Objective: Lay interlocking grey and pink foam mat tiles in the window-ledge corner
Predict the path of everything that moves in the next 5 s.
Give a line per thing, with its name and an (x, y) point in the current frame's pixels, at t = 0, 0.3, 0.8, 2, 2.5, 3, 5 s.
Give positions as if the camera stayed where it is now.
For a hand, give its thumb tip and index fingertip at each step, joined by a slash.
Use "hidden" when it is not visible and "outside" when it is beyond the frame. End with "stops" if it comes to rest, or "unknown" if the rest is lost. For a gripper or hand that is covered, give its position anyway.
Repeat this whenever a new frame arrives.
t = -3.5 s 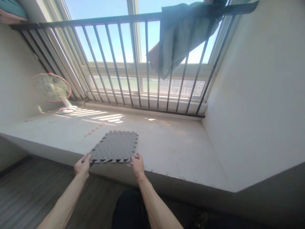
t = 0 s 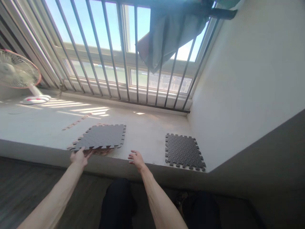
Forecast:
grey foam mat tile: (110, 137) (123, 137) (152, 144) (151, 145) (150, 146) (150, 147) (148, 144)
pink foam mat tile: (98, 151) (98, 151) (98, 151) (98, 151) (98, 151) (98, 151) (122, 159)
right hand: (129, 154)/(131, 151) (145, 151)/(146, 149) (168, 154)/(170, 151) (161, 158)/(165, 150) (160, 144)/(166, 139) (161, 143)/(166, 137) (135, 163)/(138, 156)

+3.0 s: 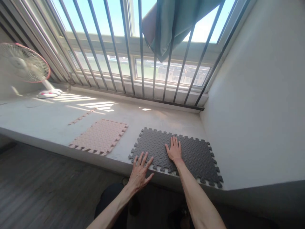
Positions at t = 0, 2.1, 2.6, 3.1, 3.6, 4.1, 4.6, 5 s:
pink foam mat tile: (100, 136) (112, 158) (160, 142) (187, 130) (189, 128) (190, 126) stops
left hand: (151, 172)/(153, 158) (85, 179)/(85, 181) (142, 157)/(138, 151) (176, 136)/(172, 131) (178, 135)/(175, 130) (182, 136)/(181, 130) (188, 143)/(188, 135) (189, 145)/(189, 135)
right hand: (166, 144)/(172, 138) (133, 169)/(138, 160) (184, 158)/(186, 153) (206, 140)/(208, 137) (200, 143)/(200, 138) (199, 142)/(199, 137) (200, 140)/(200, 136) (198, 142)/(199, 137)

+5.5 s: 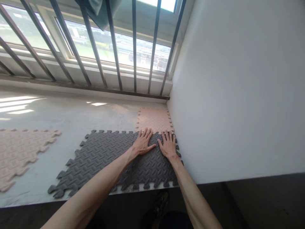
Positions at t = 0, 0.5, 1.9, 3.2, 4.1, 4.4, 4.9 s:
pink foam mat tile: (19, 154) (19, 154) (20, 153) (111, 137) (119, 119) (120, 119) (117, 119)
left hand: (156, 145)/(154, 132) (154, 145)/(146, 131) outside (68, 165)/(65, 158) (99, 130)/(94, 125) (98, 130)/(97, 127) (112, 141)/(110, 129)
right hand: (158, 140)/(161, 131) (158, 140)/(165, 132) outside (129, 157)/(137, 146) (134, 134)/(133, 130) (133, 136)/(131, 131) (125, 138)/(130, 129)

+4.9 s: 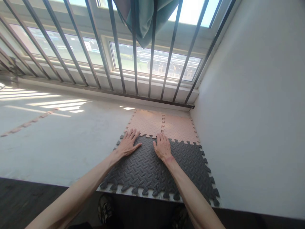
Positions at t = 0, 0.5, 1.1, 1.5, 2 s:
left hand: (142, 143)/(139, 132) (148, 144)/(148, 134) (147, 144)/(148, 134) (147, 144)/(148, 134) (144, 139)/(137, 130)
right hand: (154, 142)/(157, 135) (149, 145)/(152, 135) (154, 131)/(161, 125) (156, 121)/(162, 116) (155, 125)/(163, 120)

